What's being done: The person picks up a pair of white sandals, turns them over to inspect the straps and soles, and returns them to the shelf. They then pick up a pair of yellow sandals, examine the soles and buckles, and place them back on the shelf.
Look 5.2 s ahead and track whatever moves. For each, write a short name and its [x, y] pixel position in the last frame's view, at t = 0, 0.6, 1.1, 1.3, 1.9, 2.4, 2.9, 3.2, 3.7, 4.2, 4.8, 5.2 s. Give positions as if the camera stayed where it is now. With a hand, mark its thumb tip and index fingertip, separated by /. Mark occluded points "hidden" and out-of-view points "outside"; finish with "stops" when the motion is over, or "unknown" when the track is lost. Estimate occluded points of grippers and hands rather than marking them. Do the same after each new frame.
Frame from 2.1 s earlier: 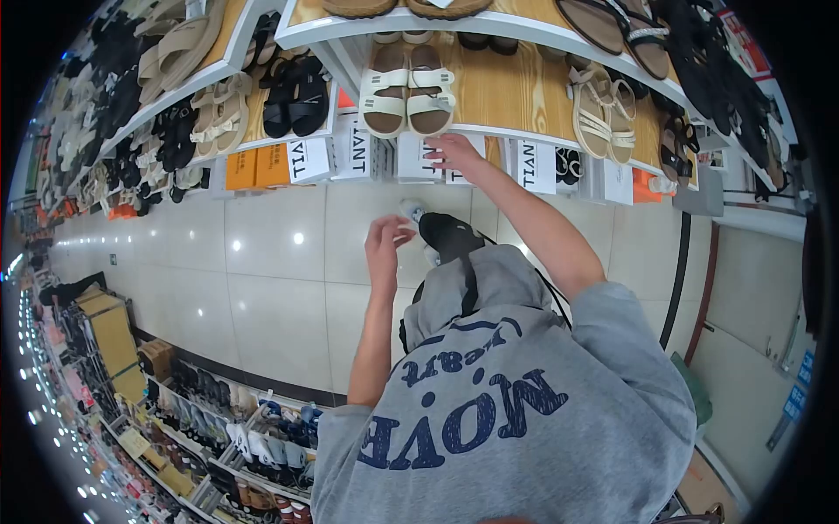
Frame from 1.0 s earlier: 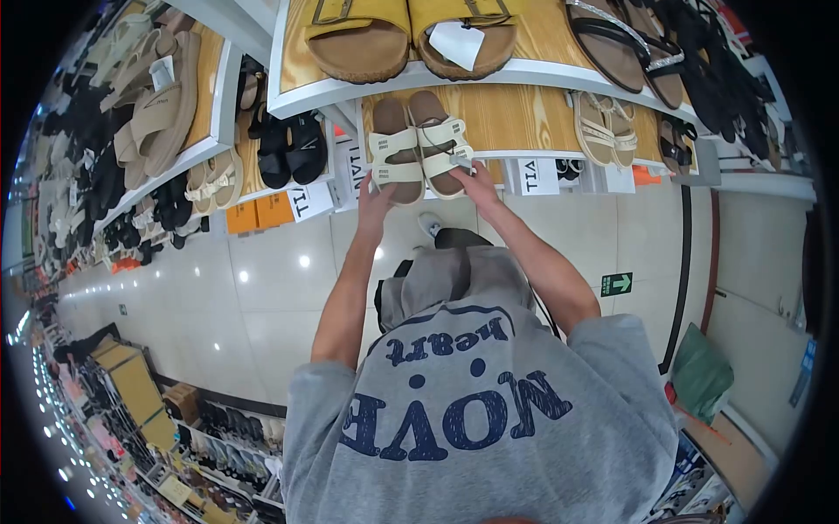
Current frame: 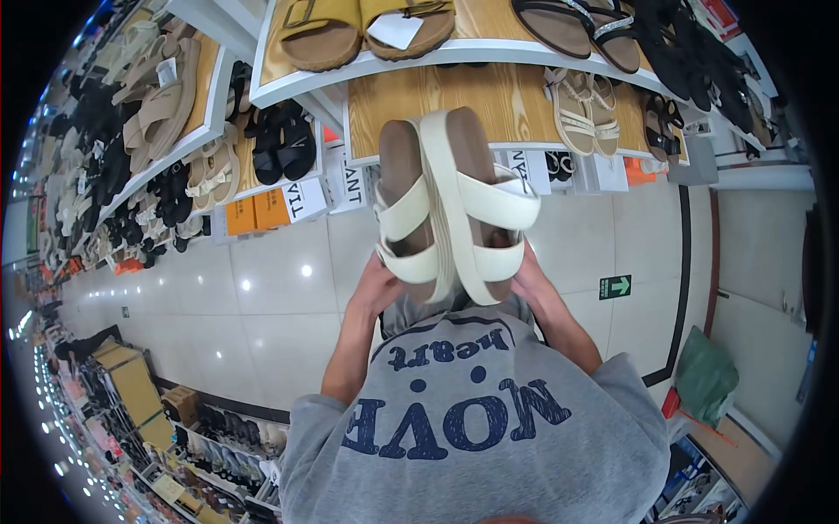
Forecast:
white two-strap platform sandal: [413, 210] [423, 114] [444, 113] stops
white two-strap platform sandal with tag: [477, 203] [527, 198] [520, 189] [522, 190] [496, 197] [475, 220] [481, 211] [484, 192] [484, 205] [500, 188] [500, 194] [493, 201]
left hand: [409, 257]/[412, 230] [384, 151]/[376, 138] [401, 165]/[406, 163] [402, 154]/[408, 155] [426, 176]/[466, 164] [414, 188]/[450, 178] [417, 195]/[426, 170] [414, 189]/[423, 168] [418, 182]/[438, 166] [396, 185]/[441, 162] [479, 219]/[430, 170] [484, 231]/[427, 172]
right hand: [490, 244]/[486, 217] [536, 232]/[528, 211] [532, 229]/[531, 204] [534, 232]/[535, 202] [533, 283]/[525, 216] [520, 233]/[522, 216] [529, 243]/[528, 225] [498, 289]/[504, 246] [530, 218]/[548, 184] [530, 243]/[517, 198] [512, 286]/[517, 216] [542, 248]/[544, 213]

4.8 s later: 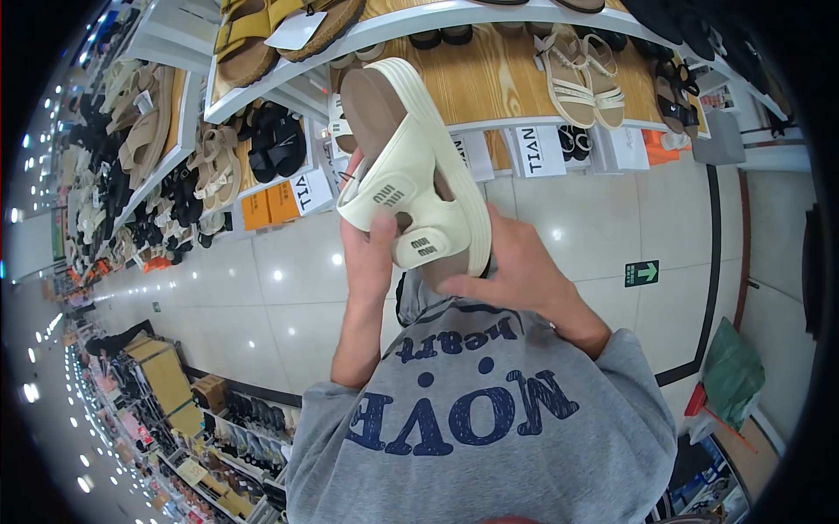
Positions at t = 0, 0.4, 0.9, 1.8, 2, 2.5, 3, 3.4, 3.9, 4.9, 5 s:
white two-strap platform sandal with tag: [409, 177] [405, 185] [412, 187] [406, 191] [409, 189] [426, 196] [406, 179] [431, 179] [431, 189] stops
left hand: [387, 208]/[364, 159] [393, 220]/[354, 163] [415, 217]/[363, 160] [383, 202]/[358, 163] [392, 198]/[371, 158] [407, 199]/[392, 162] [449, 255]/[353, 186] [448, 272]/[380, 185] [407, 233]/[390, 213] [412, 236]/[389, 195] [414, 235]/[386, 188]
right hand: [445, 280]/[456, 199] [464, 236]/[465, 194] [464, 204]/[460, 199] [446, 196]/[424, 202] [450, 199]/[431, 208] [459, 234]/[460, 257] [470, 246]/[464, 247] [469, 220]/[461, 230] [480, 195]/[483, 220] [490, 198]/[492, 182] [489, 200]/[492, 183]

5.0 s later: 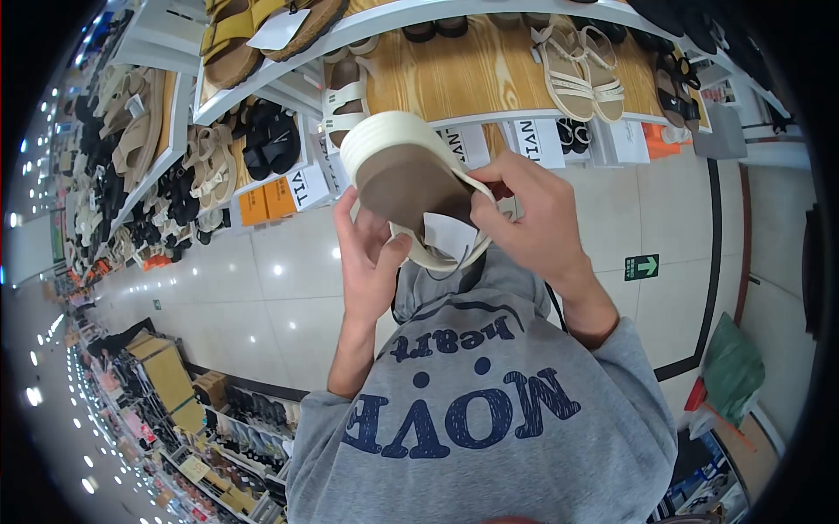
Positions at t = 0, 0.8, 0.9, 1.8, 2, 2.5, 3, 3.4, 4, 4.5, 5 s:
white two-strap platform sandal with tag: [418, 193] [417, 227] [419, 228] [437, 237] [437, 237] [433, 216] [429, 202] [415, 206] [378, 218] [369, 242] [372, 228]
left hand: [404, 234]/[375, 187] [425, 247]/[392, 202] [425, 248]/[394, 205] [426, 257]/[410, 211] [424, 253]/[410, 211] [398, 222]/[399, 191] [357, 205]/[390, 185] [374, 223]/[386, 194] [362, 229]/[330, 207] [362, 244]/[321, 225] [356, 237]/[327, 216]
right hand: [480, 198]/[482, 181] [484, 224]/[489, 203] [483, 230]/[488, 206] [502, 272]/[515, 234] [500, 268]/[510, 232] [492, 235]/[512, 181] [504, 205]/[515, 153] [494, 214]/[502, 159] [454, 243]/[484, 192] [463, 234]/[475, 200] [464, 229]/[473, 196]

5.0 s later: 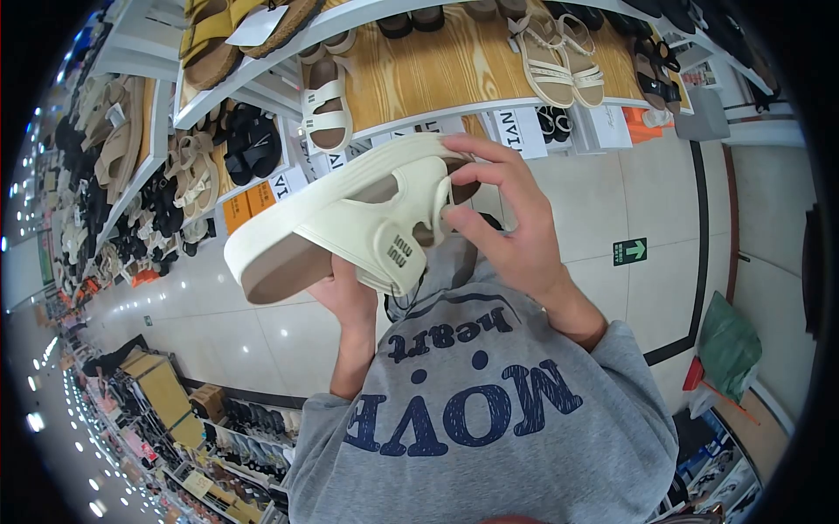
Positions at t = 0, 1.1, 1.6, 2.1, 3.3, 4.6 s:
white two-strap platform sandal: [325, 105] [325, 105] [325, 105] [325, 105] [346, 124] [342, 160]
white two-strap platform sandal with tag: [357, 220] [352, 206] [383, 175] [405, 103] [395, 111] [450, 157]
left hand: [341, 232]/[311, 213] [352, 212]/[333, 200] [362, 158]/[359, 156] [325, 131]/[349, 151] [362, 135]/[327, 120] [375, 199]/[327, 157]
right hand: [451, 213]/[459, 179] [431, 176]/[422, 200] [451, 189]/[459, 177] [415, 140]/[415, 144] [399, 145]/[435, 101] [511, 216]/[471, 163]

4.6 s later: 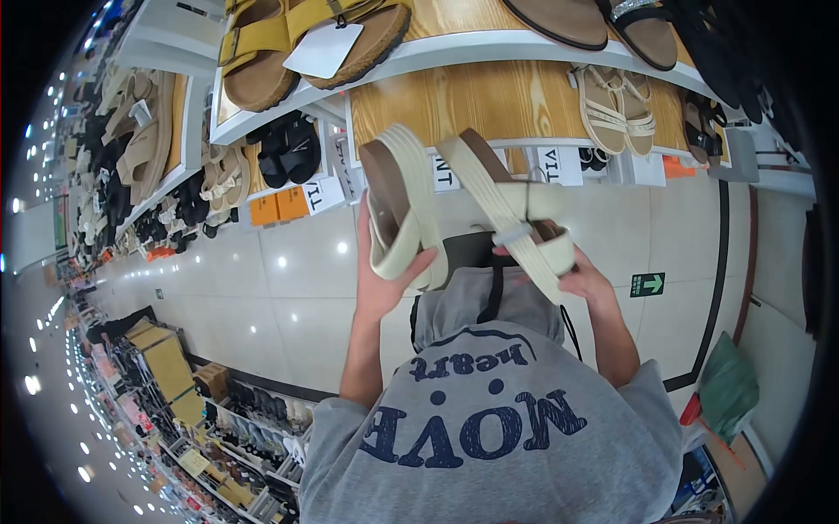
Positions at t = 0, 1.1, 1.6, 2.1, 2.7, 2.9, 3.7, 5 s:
white two-strap platform sandal: [404, 210] [432, 268] [422, 279] [443, 285] [465, 292] [446, 284] [439, 275] [435, 246]
white two-strap platform sandal with tag: [509, 212] [497, 260] [500, 244] [516, 257] [514, 251] [510, 260] [506, 260] [522, 226]
left hand: [432, 250]/[383, 194] [470, 319]/[420, 229] [459, 299]/[416, 243] [474, 324]/[427, 239] [392, 322]/[414, 244] [396, 260]/[420, 250] [398, 251]/[424, 244] [454, 262]/[399, 234]
right hand: [560, 286]/[527, 217] [539, 317]/[499, 219] [507, 308]/[568, 225] [532, 299]/[546, 206] [514, 275]/[520, 223] [506, 296]/[521, 226] [516, 262]/[515, 235] [532, 225]/[543, 194]

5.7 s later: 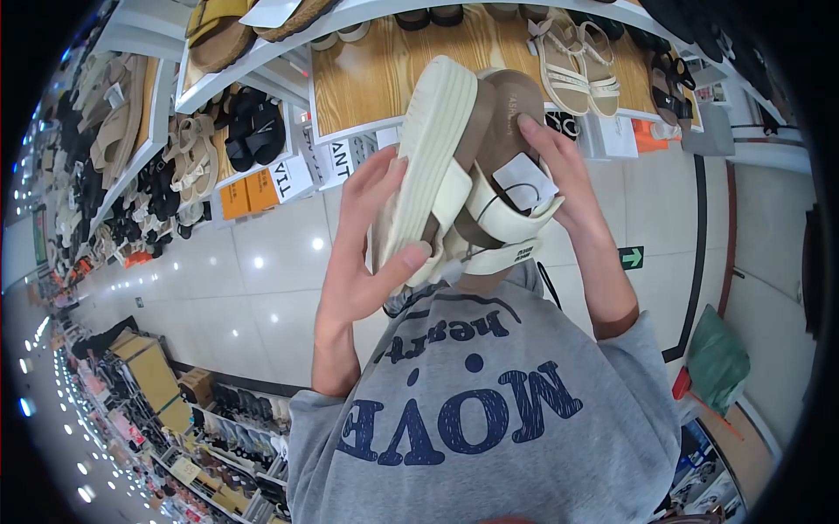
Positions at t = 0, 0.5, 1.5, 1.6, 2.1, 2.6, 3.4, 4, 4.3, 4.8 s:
white two-strap platform sandal: [430, 173] [380, 186] [370, 218] [358, 211] [412, 232] [417, 228] [392, 218] [374, 190] [367, 193] [376, 215]
white two-strap platform sandal with tag: [505, 183] [522, 203] [515, 192] [514, 205] [488, 236] [485, 228] [461, 211] [445, 188] [436, 190] [436, 207]
left hand: [420, 244]/[392, 161] [365, 208]/[337, 167] [305, 215]/[363, 171] [291, 226]/[363, 169] [383, 230]/[391, 207] [380, 221]/[400, 187] [412, 237]/[389, 185] [391, 191]/[379, 162] [379, 192]/[376, 169] [382, 218]/[385, 203]
right hand: [528, 122]/[502, 122] [535, 139]/[478, 139] [543, 178]/[509, 163] [539, 162]/[498, 148] [484, 185]/[463, 177] [496, 195]/[481, 172] [465, 195]/[452, 146] [445, 141]/[430, 134] [426, 144]/[420, 141] [426, 161]/[435, 158]

